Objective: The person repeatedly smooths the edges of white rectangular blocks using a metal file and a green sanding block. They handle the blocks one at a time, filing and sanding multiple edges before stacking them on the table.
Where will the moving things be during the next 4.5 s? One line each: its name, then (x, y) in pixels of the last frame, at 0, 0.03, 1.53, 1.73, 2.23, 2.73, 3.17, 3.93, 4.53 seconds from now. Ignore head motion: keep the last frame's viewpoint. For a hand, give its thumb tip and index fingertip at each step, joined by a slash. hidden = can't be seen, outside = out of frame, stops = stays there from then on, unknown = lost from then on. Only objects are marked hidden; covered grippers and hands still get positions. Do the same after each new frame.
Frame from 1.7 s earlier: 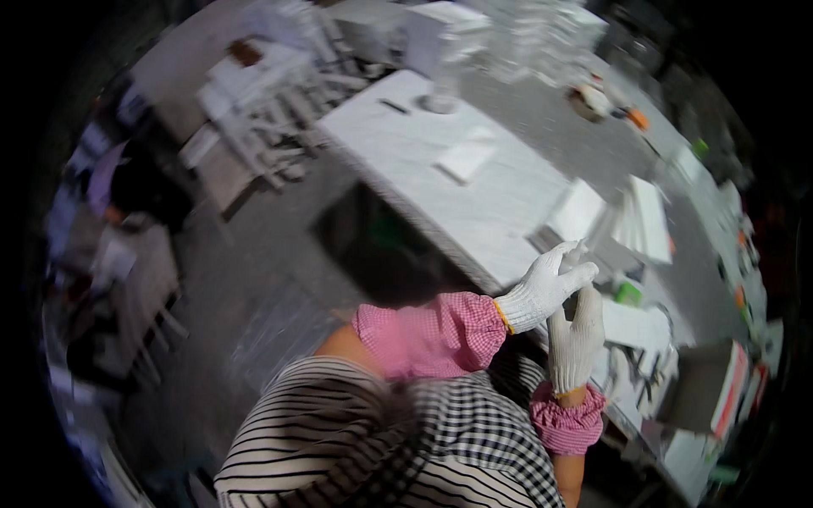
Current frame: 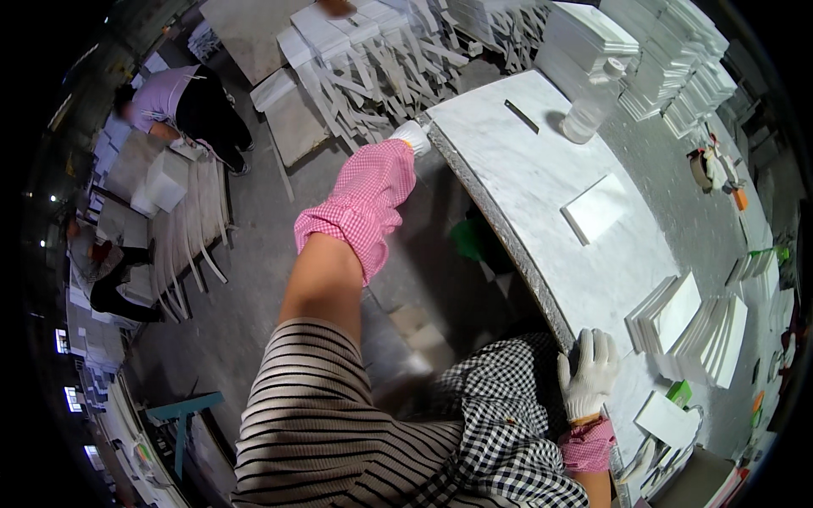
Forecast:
small translucent glue bottle: (423, 130) (421, 129) (415, 137) (417, 139) (407, 165) (421, 136) (417, 149) (427, 157) (427, 159)
left hand: (416, 141)/(420, 130) (415, 142)/(420, 130) (415, 137)/(408, 142) (418, 137)/(411, 145) (417, 175)/(402, 158) (424, 153)/(413, 154) (423, 172)/(414, 165) (430, 160)/(422, 163) (431, 164)/(421, 164)

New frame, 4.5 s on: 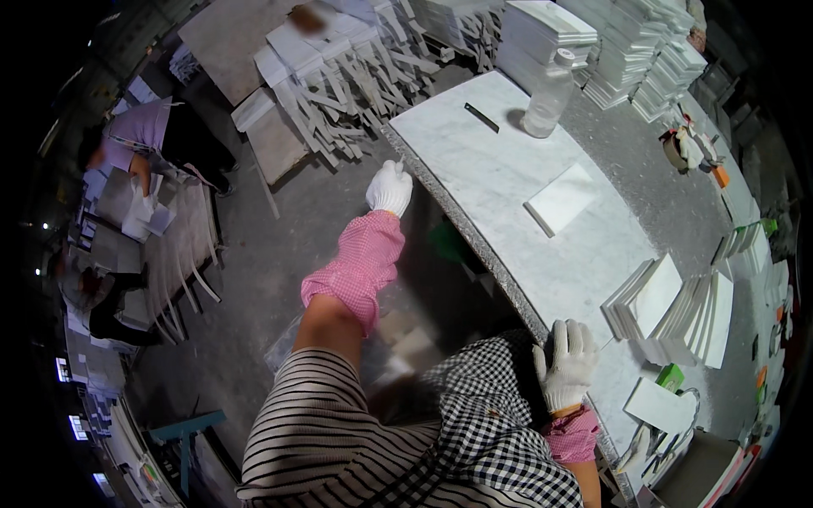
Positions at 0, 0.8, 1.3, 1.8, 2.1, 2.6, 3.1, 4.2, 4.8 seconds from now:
small translucent glue bottle: (399, 166) (402, 167) (417, 225) (402, 170) (405, 168) (399, 182) (406, 171) (411, 177) (408, 181)
left hand: (404, 171)/(395, 172) (407, 172)/(400, 169) (426, 230)/(418, 227) (417, 180)/(412, 180) (419, 181)/(414, 182) (419, 188)/(412, 190) (411, 175)/(405, 176) (413, 179)/(403, 183) (418, 191)/(403, 185)

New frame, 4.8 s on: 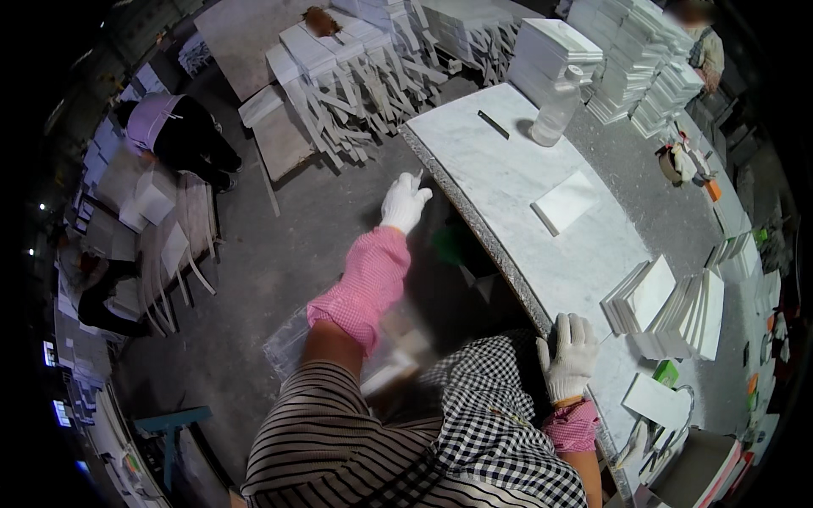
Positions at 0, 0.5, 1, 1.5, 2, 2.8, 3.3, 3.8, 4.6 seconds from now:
small translucent glue bottle: (417, 182) (423, 176) (426, 179) (423, 186) (431, 187) (423, 177) (433, 193) (434, 188) (442, 219)
left hand: (426, 192)/(411, 186) (432, 189)/(429, 189) (439, 196)/(436, 194) (435, 196)/(432, 201) (431, 196)/(427, 197) (424, 176)/(416, 182) (434, 196)/(427, 199) (435, 191)/(432, 193) (446, 230)/(442, 225)

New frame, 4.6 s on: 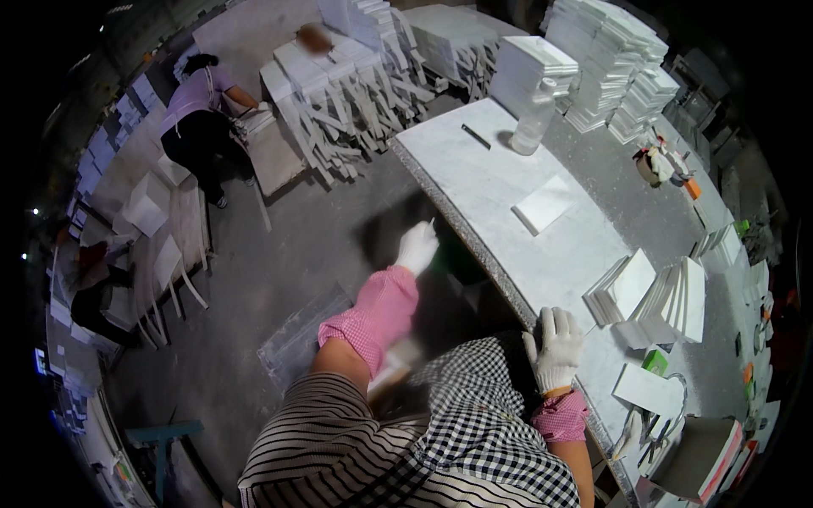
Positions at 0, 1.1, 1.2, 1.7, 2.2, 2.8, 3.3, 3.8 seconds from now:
small translucent glue bottle: (429, 227) (429, 210) (433, 231) (429, 235) (426, 205) (433, 253) (527, 284) (606, 390)
left hand: (433, 238)/(430, 233) (428, 213)/(422, 216) (434, 234)/(429, 236) (441, 240)/(437, 233) (427, 207)/(424, 208) (448, 259)/(446, 250) (545, 296)/(545, 272) (604, 402)/(611, 371)
right hand: (529, 337)/(547, 310) (529, 335)/(546, 311) (529, 334)/(548, 311) (529, 335)/(546, 315) (530, 334)/(546, 314) (529, 335)/(547, 313) (535, 343)/(559, 318) (601, 401)/(616, 387)

